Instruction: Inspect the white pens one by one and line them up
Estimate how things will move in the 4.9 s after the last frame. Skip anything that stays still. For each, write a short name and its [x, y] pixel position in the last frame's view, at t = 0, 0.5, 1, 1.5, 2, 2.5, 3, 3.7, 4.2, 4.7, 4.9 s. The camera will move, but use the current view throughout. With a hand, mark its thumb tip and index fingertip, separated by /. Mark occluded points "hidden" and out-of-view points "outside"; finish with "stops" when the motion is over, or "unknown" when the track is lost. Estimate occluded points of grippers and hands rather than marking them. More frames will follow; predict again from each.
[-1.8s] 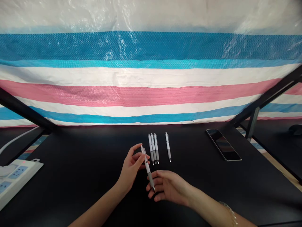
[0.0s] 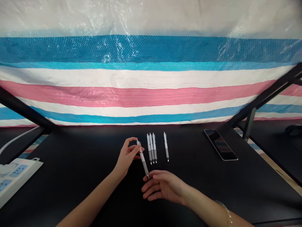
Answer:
white pen with grey grip: [143, 159] [147, 149] stops
white pen with grey grip: [166, 147] [166, 147] [166, 146] [144, 169] [145, 168] [146, 167] [146, 168] [145, 166] [144, 166] [139, 162] [139, 161]
left hand: [140, 145]/[137, 140] [146, 142]/[144, 137] [140, 151]/[140, 146] [140, 155]/[144, 155] [142, 156]/[144, 158] [141, 153]/[144, 156] [140, 153]/[143, 155] [138, 152]/[142, 153] [136, 150]/[139, 151] [127, 144]/[131, 143] [125, 143]/[129, 143]
right hand: [154, 177]/[145, 180] [158, 170]/[156, 173] [170, 150]/[173, 159] [152, 177]/[147, 194] [149, 182]/[147, 190] [153, 174]/[151, 182] [153, 172]/[152, 183] [155, 173]/[150, 183] [151, 185]/[155, 182] stops

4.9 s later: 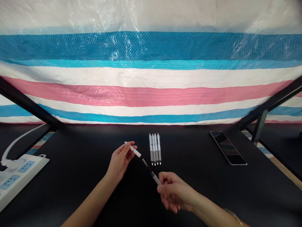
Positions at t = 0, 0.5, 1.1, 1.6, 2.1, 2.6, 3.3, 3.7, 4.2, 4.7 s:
white pen with grey grip: [144, 161] [151, 168] [150, 167] [150, 166] [150, 166] [150, 167] [149, 167] [149, 171] [148, 168] [148, 168]
left hand: [130, 143]/[134, 142] [147, 155]/[147, 156] [145, 155]/[147, 156] [145, 154]/[146, 155] [145, 154]/[146, 155] [145, 157]/[147, 157] [149, 158]/[145, 144] [150, 160]/[146, 149] [148, 158]/[143, 146] [146, 156]/[141, 146]
right hand: [158, 189]/[160, 183] [156, 184]/[160, 183] [156, 181]/[157, 183] [160, 171]/[156, 184] [157, 177]/[158, 183] [158, 177]/[159, 193] [160, 171]/[150, 186] [160, 174]/[150, 187] stops

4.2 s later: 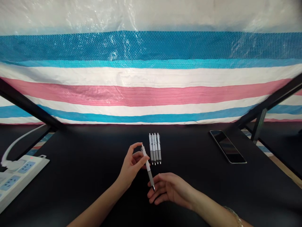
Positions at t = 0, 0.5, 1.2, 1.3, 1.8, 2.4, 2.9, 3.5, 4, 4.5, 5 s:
white pen with grey grip: [148, 167] [147, 167] [147, 168] [148, 167] [145, 148] [149, 150] [150, 148] [153, 149] stops
left hand: [148, 157]/[143, 145] [146, 156]/[141, 146] [146, 156]/[142, 146] [146, 155]/[142, 145] [149, 141]/[145, 131] [150, 164]/[152, 146] [152, 165]/[157, 155] [155, 157]/[157, 147] [150, 152]/[151, 145] [153, 156]/[156, 146] [157, 162]/[159, 146]
right hand: [159, 174]/[150, 186] [159, 174]/[150, 186] [160, 173]/[151, 185] [160, 174]/[151, 185] [161, 173]/[151, 185] [168, 160]/[164, 157] [169, 161]/[162, 153] [174, 151]/[169, 145] [177, 148]/[172, 144] [176, 147]/[171, 143] [178, 144]/[173, 141]

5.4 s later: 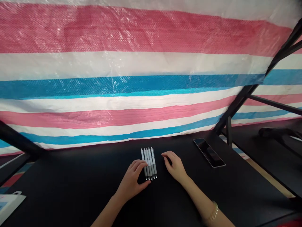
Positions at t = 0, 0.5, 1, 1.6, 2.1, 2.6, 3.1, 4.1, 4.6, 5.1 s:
white pen with grey grip: [144, 164] [144, 165] [144, 164] [146, 166] [146, 166] [146, 166] [146, 164] [142, 177] stops
left hand: [148, 180]/[150, 166] [148, 181]/[150, 168] [150, 180]/[152, 169] [144, 173]/[147, 166] [142, 170]/[145, 165] [140, 169]/[143, 165] [138, 166]/[140, 164] [141, 167]/[145, 163] [144, 168]/[146, 166] [142, 166]/[144, 162]
right hand: [166, 158]/[161, 156] [154, 186]/[149, 166] [154, 182]/[148, 170] [175, 182]/[171, 179] unknown

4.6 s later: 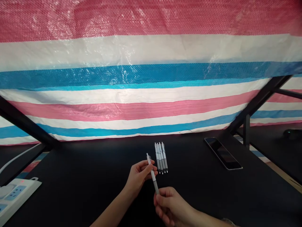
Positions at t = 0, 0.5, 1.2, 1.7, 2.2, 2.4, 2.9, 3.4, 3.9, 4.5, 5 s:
white pen with grey grip: [153, 175] [151, 174] [151, 175] [151, 175] [146, 175] [146, 176] [150, 175] [152, 176] [151, 175] stops
left hand: [153, 164]/[154, 163] [151, 161]/[152, 158] [151, 161]/[153, 159] [150, 161]/[152, 158] [139, 154]/[140, 151] [138, 154]/[139, 151] [150, 164]/[151, 162] [149, 164]/[150, 162] [148, 163]/[150, 160] stops
right hand: [153, 193]/[155, 203] [157, 187]/[150, 192] [156, 188]/[150, 193] [156, 188]/[150, 195] [154, 205]/[156, 202] [155, 205]/[156, 202] [155, 195]/[157, 197] [156, 188]/[154, 196] [157, 186]/[154, 191] [158, 184]/[153, 191] [156, 187]/[155, 192]

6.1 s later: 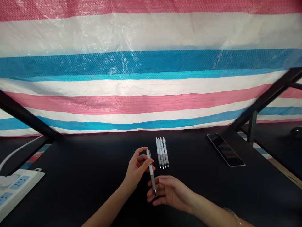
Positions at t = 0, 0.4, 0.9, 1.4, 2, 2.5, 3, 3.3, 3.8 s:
white pen with grey grip: [159, 153] [159, 153] [159, 153] [159, 153] [158, 153] [163, 162] [170, 152] [169, 153] [149, 171]
white pen with grey grip: [151, 172] [152, 174] [151, 172] [150, 170] [151, 156] [148, 158] [152, 156] stops
left hand: [151, 159]/[148, 149] [151, 159]/[148, 150] [151, 158]/[148, 149] [150, 155]/[147, 147] [153, 146]/[152, 139] [145, 157]/[144, 152] [149, 167]/[154, 160] [151, 165]/[154, 158] [146, 158]/[148, 155]
right hand: [160, 180]/[150, 185] [160, 181]/[150, 185] [160, 180]/[150, 185] [159, 184]/[151, 189] [162, 172]/[155, 169] [169, 169]/[165, 169] [182, 158]/[185, 157] [180, 160]/[183, 161] [159, 186]/[154, 180]

